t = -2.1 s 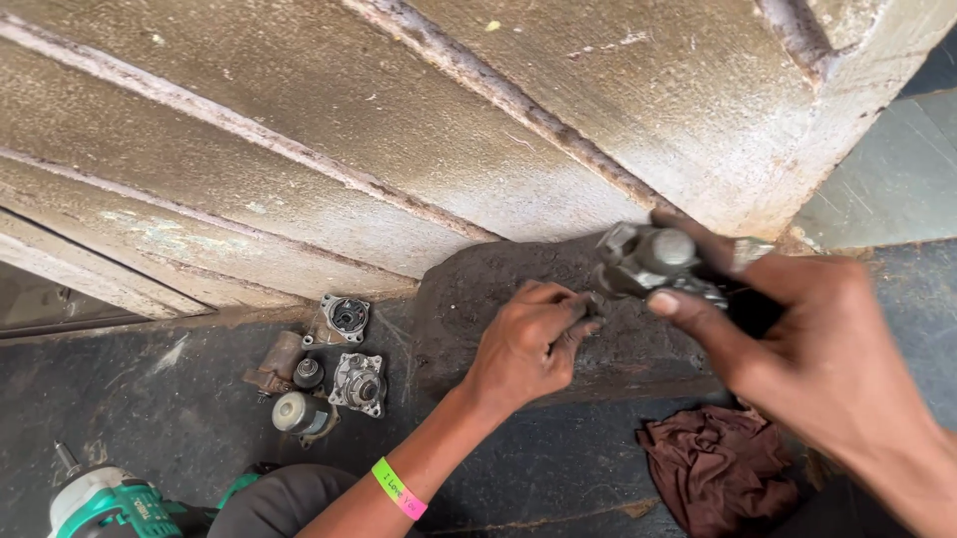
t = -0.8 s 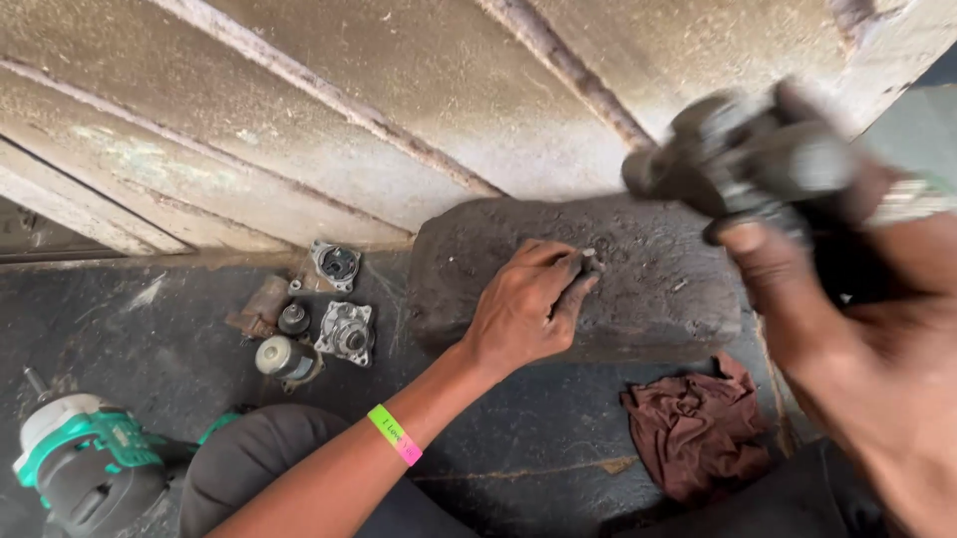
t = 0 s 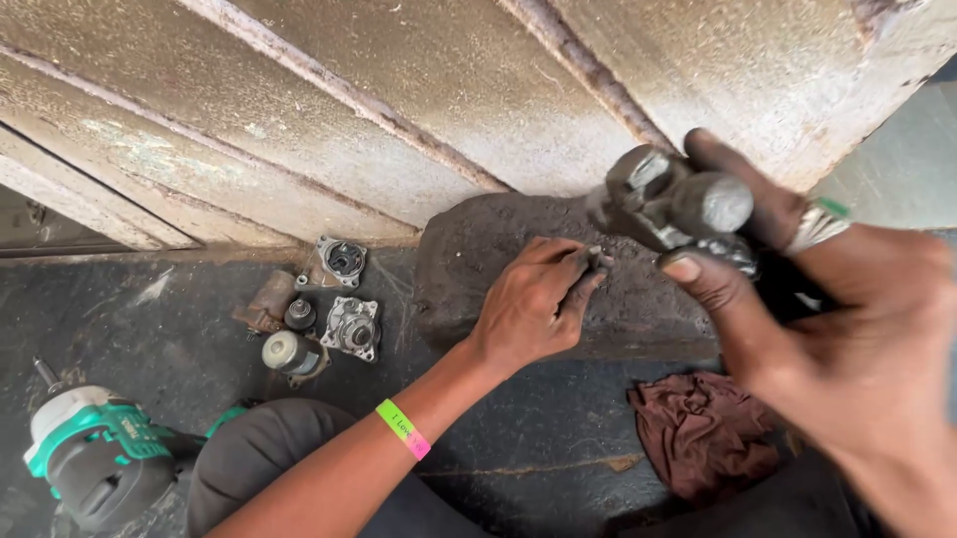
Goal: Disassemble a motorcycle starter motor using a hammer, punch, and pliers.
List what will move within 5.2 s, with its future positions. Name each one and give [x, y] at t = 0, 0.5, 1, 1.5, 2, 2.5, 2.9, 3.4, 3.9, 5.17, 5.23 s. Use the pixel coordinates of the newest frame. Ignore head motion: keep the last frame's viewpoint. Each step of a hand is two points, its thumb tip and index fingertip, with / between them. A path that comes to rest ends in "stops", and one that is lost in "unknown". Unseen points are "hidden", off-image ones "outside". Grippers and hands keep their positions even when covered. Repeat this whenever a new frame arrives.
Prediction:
ball-peen hammer with steel handle: [745, 257] [688, 250] [725, 253] [753, 246] [733, 246] [688, 251] [679, 256] [718, 241] [759, 237] [728, 273] [706, 327]
thin steel punch: [595, 257] [592, 257] [588, 256] [601, 251] [598, 249] [598, 249] [598, 249] [599, 248] [596, 247] [569, 206] [561, 191]
left hand: [592, 279]/[595, 265] [587, 277]/[593, 263] [590, 279]/[592, 259] [592, 273]/[585, 261] [588, 267]/[583, 253] [583, 265]/[582, 239] [582, 264]/[583, 239] [590, 268]/[587, 256] [585, 269]/[586, 255] [585, 222]/[589, 223] [578, 208]/[582, 214]
right hand: [671, 279]/[700, 269] [658, 281]/[705, 304] [679, 272]/[715, 286] [685, 251]/[717, 276] [662, 258]/[690, 218] [675, 274]/[689, 277] [667, 279]/[700, 293] [685, 259]/[712, 266] [694, 250]/[728, 282] [679, 302]/[696, 301] [667, 356]/[673, 333]

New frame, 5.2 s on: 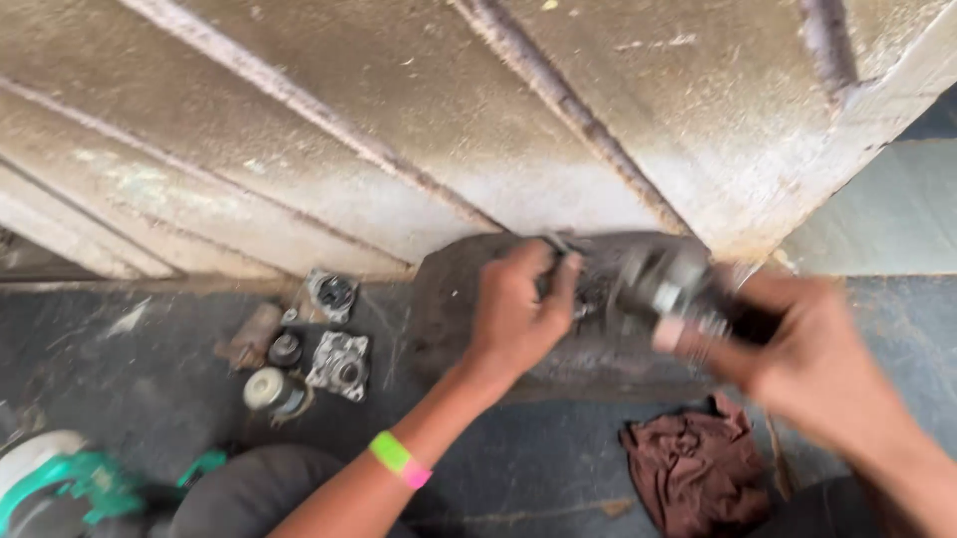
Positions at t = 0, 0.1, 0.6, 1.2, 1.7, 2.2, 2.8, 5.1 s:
ball-peen hammer with steel handle: [710, 314] [690, 365] [706, 406] [724, 454] hidden hidden hidden hidden
thin steel punch: [559, 247] [551, 231] [574, 237] [553, 230] [573, 312] [577, 358] [466, 379] hidden
starter motor armature: [580, 309] [580, 309] [580, 269] [574, 311] [571, 326] [667, 367] [560, 327] hidden
left hand: [574, 262]/[578, 263] [568, 248]/[571, 254] [594, 262]/[583, 246] [562, 241]/[564, 252] [578, 343]/[554, 323] [686, 410]/[672, 333] [553, 359]/[559, 284] unknown
right hand: [666, 343]/[681, 341] [655, 395]/[659, 371] unknown

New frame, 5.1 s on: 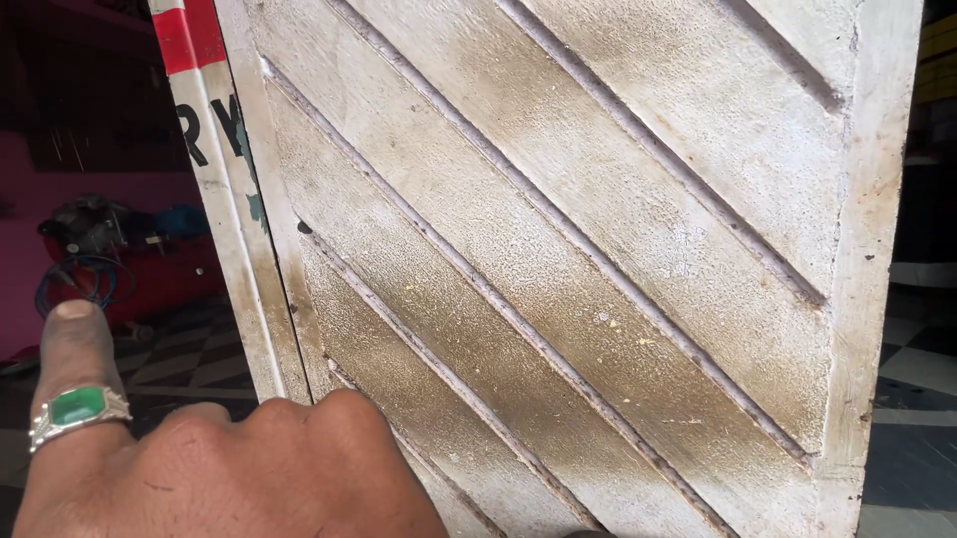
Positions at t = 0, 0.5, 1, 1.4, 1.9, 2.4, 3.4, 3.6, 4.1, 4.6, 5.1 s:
thin steel punch: hidden hidden outside [575, 521] outside outside outside outside outside outside hidden
starter motor armature: hidden hidden outside [594, 513] outside outside outside stops

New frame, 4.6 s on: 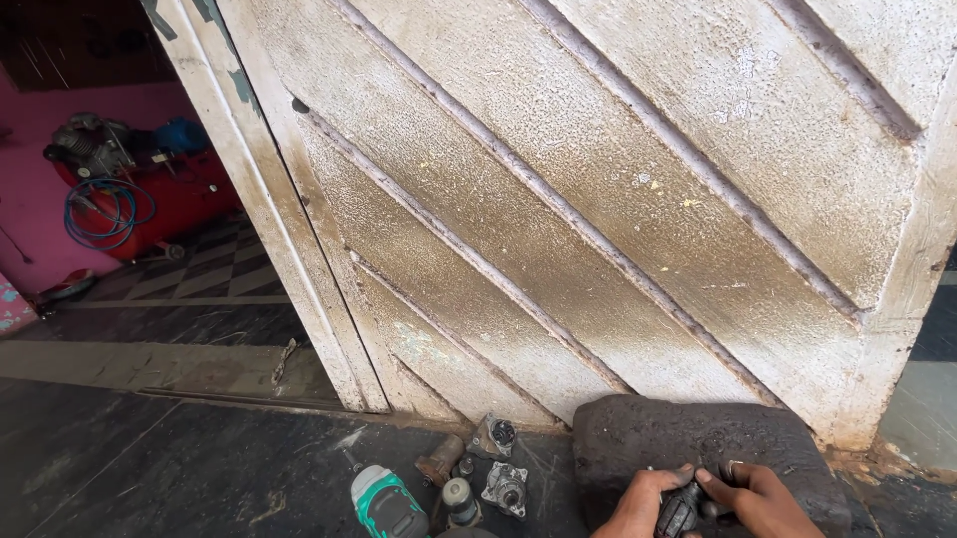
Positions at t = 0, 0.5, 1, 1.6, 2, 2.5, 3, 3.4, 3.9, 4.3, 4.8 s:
thin steel punch: [650, 469] hidden hidden hidden hidden hidden [647, 413] [643, 408] [638, 378] stops
starter motor armature: [677, 508] [681, 507] [685, 503] [687, 506] [684, 504] [684, 505] [639, 415] [635, 399] [639, 390] stops
left hand: [678, 467]/[694, 480] [683, 464]/[692, 483] [686, 466]/[694, 477] [688, 464]/[697, 486] [683, 467]/[697, 479] [683, 472]/[696, 480] [663, 423]/[648, 430] [633, 410]/[635, 398] [644, 377]/[643, 371] stops
right hand: [705, 473]/[711, 494] [705, 471]/[710, 493] [706, 467]/[711, 491] [715, 465]/[735, 483] [714, 468]/[732, 477] [708, 463]/[718, 481] outside outside outside outside outside

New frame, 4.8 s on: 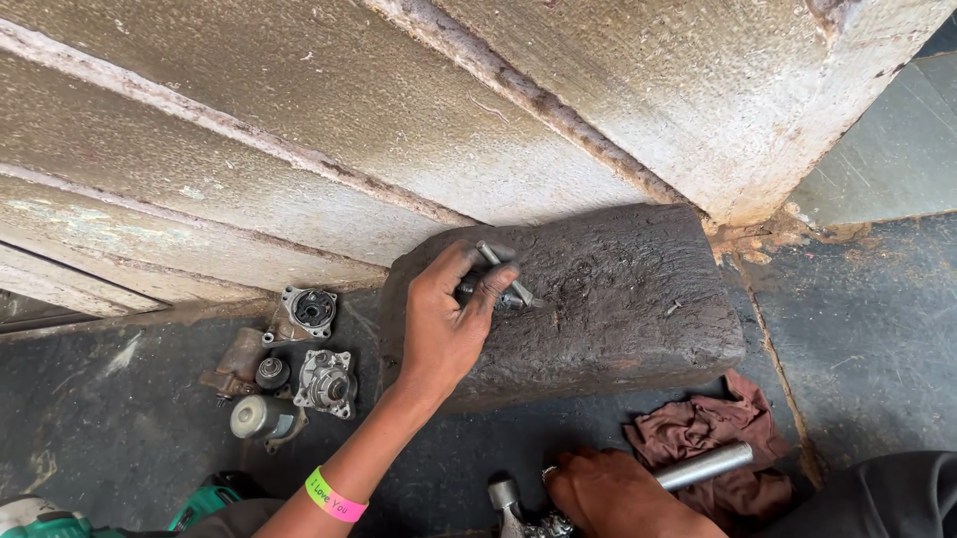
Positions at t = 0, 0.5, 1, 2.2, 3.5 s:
ball-peen hammer with steel handle: [636, 486] [637, 478] [640, 482] [556, 278] [568, 299]
left hand: [515, 272]/[513, 258] [510, 268]/[503, 265] [517, 275]/[512, 268] [517, 290]/[520, 271] [513, 293]/[521, 277]
right hand: [566, 496]/[568, 491] [579, 530]/[562, 484] [581, 537]/[563, 491] [565, 299]/[617, 342] [566, 318]/[606, 329]

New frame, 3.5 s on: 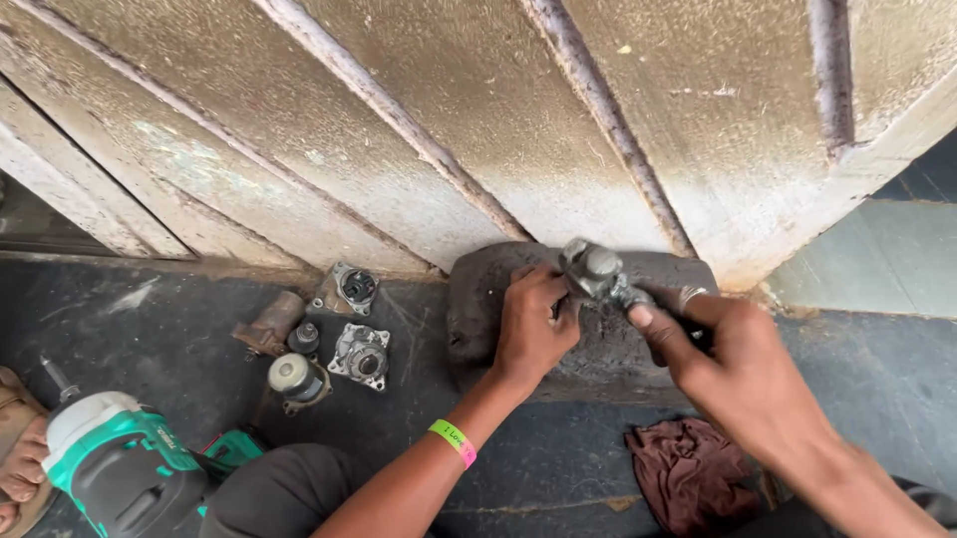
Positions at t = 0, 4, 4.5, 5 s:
ball-peen hammer with steel handle: [646, 306] [530, 469] [530, 469] hidden
thin steel punch: hidden [568, 284] [594, 285] [624, 269]
starter motor armature: hidden [553, 299] [574, 300] [601, 295]
left hand: [573, 300]/[584, 287] [578, 296]/[573, 294] [604, 297]/[592, 292] [625, 300]/[614, 278]

